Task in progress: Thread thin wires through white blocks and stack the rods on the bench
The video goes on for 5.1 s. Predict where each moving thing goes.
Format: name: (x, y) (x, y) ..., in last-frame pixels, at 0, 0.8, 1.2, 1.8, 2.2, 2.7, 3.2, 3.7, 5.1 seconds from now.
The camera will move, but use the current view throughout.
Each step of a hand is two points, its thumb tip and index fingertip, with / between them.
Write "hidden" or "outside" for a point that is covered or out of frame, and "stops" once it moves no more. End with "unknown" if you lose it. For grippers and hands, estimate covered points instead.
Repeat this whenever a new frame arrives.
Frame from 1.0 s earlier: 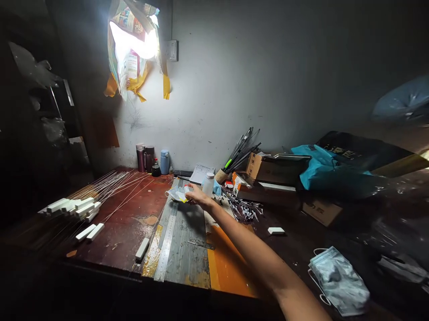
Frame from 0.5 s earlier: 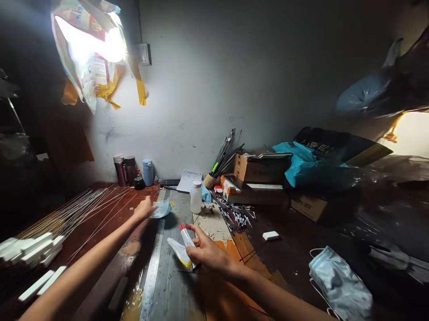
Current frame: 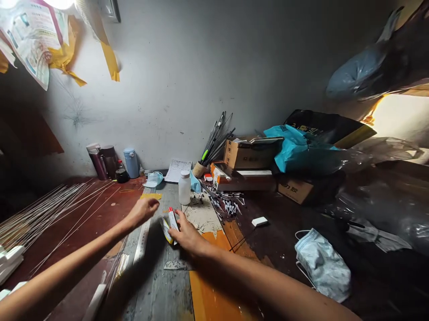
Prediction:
white and black glue tube: (173, 223) outside outside outside outside (227, 304) (229, 298) (229, 295) (242, 299)
red tube cap: (170, 210) (219, 320) outside outside outside (263, 278) stops
yellow glue tube: (166, 231) (156, 228) stops
short thin dark wire: hidden hidden (246, 302) (246, 302) (246, 302) (246, 302) (246, 302) (256, 308) outside
left hand: (158, 204)/(159, 207) outside/(202, 305) outside outside outside (233, 306)/outside (233, 296)/(214, 307) (233, 300)/(215, 298) (243, 298)/(233, 295)
right hand: (168, 230)/(171, 213) (225, 303)/(219, 311) outside outside outside (267, 283)/(264, 281) (278, 314)/(276, 307) outside outside

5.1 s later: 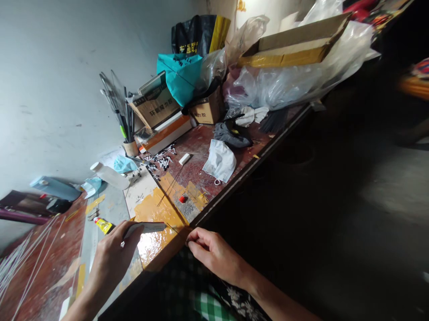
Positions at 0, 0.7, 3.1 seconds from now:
white and black glue tube: (145, 228) (141, 225) outside
red tube cap: (183, 199) (183, 199) (166, 303)
short thin dark wire: (178, 231) (178, 231) (174, 221)
right hand: (189, 244)/(188, 250) (191, 241)/(191, 249) (174, 306)/(160, 302)

